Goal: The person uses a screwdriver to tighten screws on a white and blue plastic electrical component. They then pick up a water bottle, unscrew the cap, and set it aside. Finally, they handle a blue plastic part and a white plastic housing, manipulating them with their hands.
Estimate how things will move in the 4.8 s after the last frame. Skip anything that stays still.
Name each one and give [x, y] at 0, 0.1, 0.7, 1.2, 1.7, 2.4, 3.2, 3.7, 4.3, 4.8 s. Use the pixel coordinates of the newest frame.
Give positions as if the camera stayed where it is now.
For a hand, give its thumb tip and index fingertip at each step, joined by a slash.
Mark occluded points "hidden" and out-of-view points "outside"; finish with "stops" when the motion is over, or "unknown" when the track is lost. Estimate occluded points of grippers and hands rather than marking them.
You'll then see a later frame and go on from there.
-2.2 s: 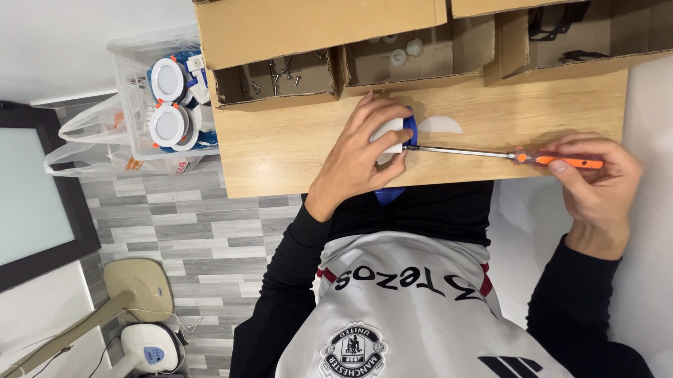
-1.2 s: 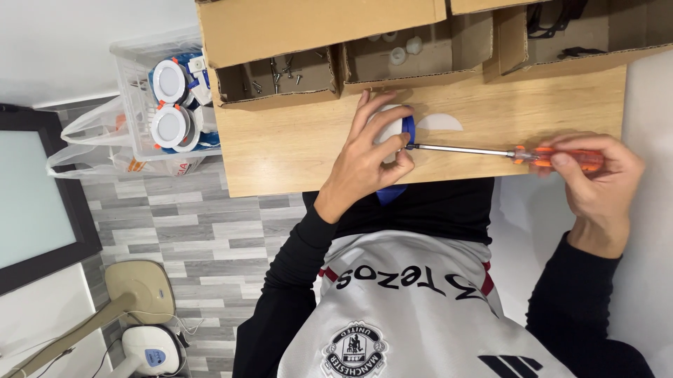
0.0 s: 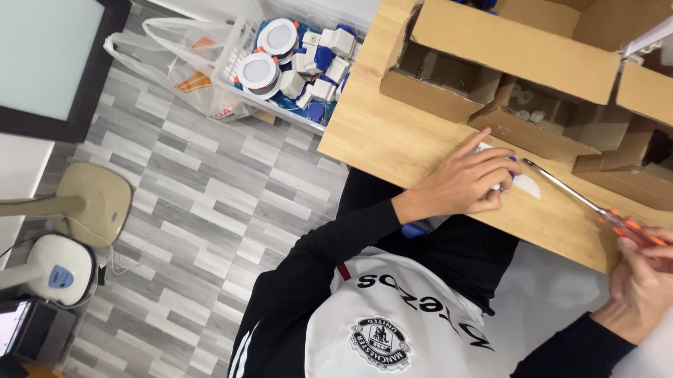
orange-handled screwdriver: [602, 212] [594, 211] [583, 206] [591, 211] [591, 209] [594, 215] stops
white plastic housing: [490, 163] [489, 161] [495, 175] stops
blue plastic socket with flip lid: [511, 168] [511, 168] [524, 186] [540, 198] [547, 192] stops
clear water bottle with blue label: hidden hidden hidden hidden outside outside [523, 246] [503, 249] [491, 269] [480, 266]
white and blue bottle cap: hidden hidden hidden hidden hidden hidden [574, 284] [553, 273] [554, 297] [543, 289]
left hand: [496, 186]/[501, 188] [496, 184]/[503, 188] [500, 190]/[503, 192] [510, 180]/[516, 173] outside outside [504, 269]/[530, 200] [468, 278]/[521, 208] [453, 298]/[515, 237] [441, 297]/[501, 240]
right hand: [622, 242]/[645, 255] [614, 237]/[636, 246] [587, 222]/[604, 216] [586, 222]/[600, 217] [585, 225]/[600, 221] [591, 227]/[613, 219] [540, 280]/[590, 267] [543, 295]/[561, 270] [515, 336]/[565, 277] [583, 313]/[534, 331]

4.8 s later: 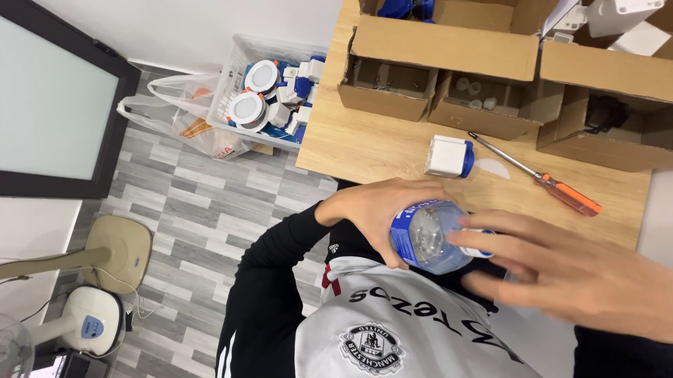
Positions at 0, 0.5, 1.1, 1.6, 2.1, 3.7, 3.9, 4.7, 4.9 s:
clear water bottle with blue label: [431, 235] [436, 238] [509, 260] [618, 277] hidden [545, 257] [491, 221] [419, 203] [416, 197]
white and blue bottle cap: [478, 243] [498, 254] [601, 275] hidden hidden outside [624, 319] [464, 212] [456, 205]
left hand: [404, 272]/[452, 210] [412, 272]/[458, 208] [520, 255]/[527, 211] [608, 284]/[636, 321] unknown
right hand: [522, 260]/[470, 280] [526, 269]/[481, 261] [612, 307]/[587, 292] [616, 316]/[596, 285] [591, 295]/[595, 252] [671, 342]/outside [606, 319]/[604, 280] [449, 230]/[474, 203] [470, 195]/[473, 188]

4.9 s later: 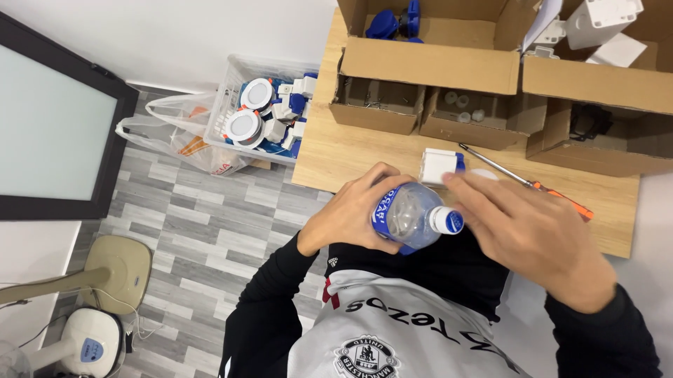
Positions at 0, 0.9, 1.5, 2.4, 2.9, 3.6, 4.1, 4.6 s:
white plastic housing: [439, 166] [439, 166] [439, 166] [439, 166] [439, 166] [439, 166] [446, 173] [424, 178]
blue plastic socket with flip lid: [461, 164] [461, 164] [461, 164] [461, 164] [461, 164] [461, 164] [459, 173] [437, 170]
clear water bottle with blue label: [408, 215] [393, 202] [337, 166] [289, 3] hidden hidden hidden hidden
white and blue bottle cap: [448, 222] [430, 203] [334, 157] hidden hidden hidden hidden hidden
left hand: [400, 252]/[414, 182] [388, 236]/[391, 166] [357, 203]/[336, 131] [323, 6]/outside unknown
right hand: [459, 213]/[462, 207] [453, 204]/[421, 199] [471, 211]/[484, 215] [489, 189]/[509, 212] [484, 191]/[504, 213] [488, 189]/[508, 214] [484, 185]/[503, 212] [436, 193]/[462, 156]

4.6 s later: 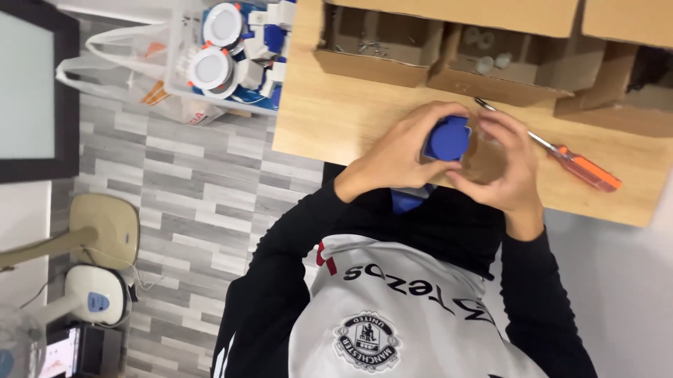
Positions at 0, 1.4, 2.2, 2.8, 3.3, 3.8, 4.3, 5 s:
orange-handled screwdriver: [551, 148] [556, 148] [500, 203] [516, 200] [499, 209] [502, 207] [519, 204] [515, 207]
white plastic housing: [433, 150] [497, 133] stops
blue plastic socket with flip lid: [449, 140] [412, 133] [436, 162] [441, 166] [442, 172] [437, 162] [443, 160] [419, 146]
left hand: [461, 169]/[469, 109] [393, 128]/[417, 115] [420, 145]/[446, 148] [439, 151]/[453, 155] [447, 159]/[455, 161] [438, 146]/[450, 148] [446, 140]/[455, 148] [413, 125]/[435, 129]
right hand: [445, 165]/[482, 122] [523, 140]/[528, 133] [510, 202]/[499, 196] [512, 187]/[486, 188] [503, 198]/[477, 196] [508, 192]/[477, 195] [505, 192]/[478, 187] [510, 197]/[480, 188]

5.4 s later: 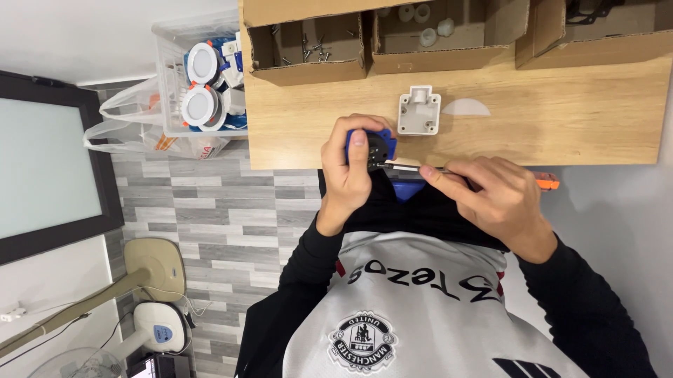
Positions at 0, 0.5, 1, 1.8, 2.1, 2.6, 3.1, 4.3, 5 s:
orange-handled screwdriver: [468, 175] [486, 166] [426, 167] outside outside outside outside outside outside
blue plastic socket with flip lid: [371, 148] [389, 146] [403, 143] hidden hidden hidden hidden hidden hidden
left hand: [358, 129]/[382, 127] [375, 124]/[399, 129] [389, 138]/[414, 112] unknown
right hand: [453, 167]/[424, 168] [462, 163]/[431, 160] [445, 172]/[426, 162] outside outside outside [478, 4]/outside outside outside

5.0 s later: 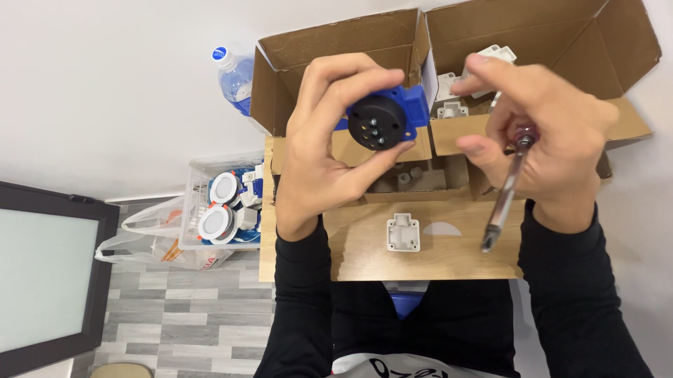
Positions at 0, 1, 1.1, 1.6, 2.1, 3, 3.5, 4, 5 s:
orange-handled screwdriver: [517, 163] [421, 242] [413, 245] [406, 227] [471, 179] [539, 178] [524, 179] [524, 176] [515, 195]
white plastic housing: [403, 233] [403, 233] [403, 231] [405, 225] [438, 145] [454, 111] [458, 127] [457, 128] [422, 147]
blue plastic socket with flip lid: [384, 118] [306, 69] [315, 73] [322, 94] [320, 110] [320, 110] [320, 110] [320, 110] hidden
left hand: [413, 132]/[396, 75] [326, 81]/[316, 42] [337, 76]/[321, 49] [317, 110]/[324, 81] [359, 95]/[350, 74] [442, 173]/[430, 57] [432, 146]/[424, 95] [433, 149]/[427, 103] [412, 157]/[399, 109]
right hand: [460, 140]/[475, 62] [405, 256]/[399, 239] [400, 268]/[390, 241] [403, 233]/[391, 235] [418, 197]/[418, 128] [458, 198]/[513, 66] [457, 138]/[487, 84] [452, 135]/[484, 86] [480, 222]/[499, 138]

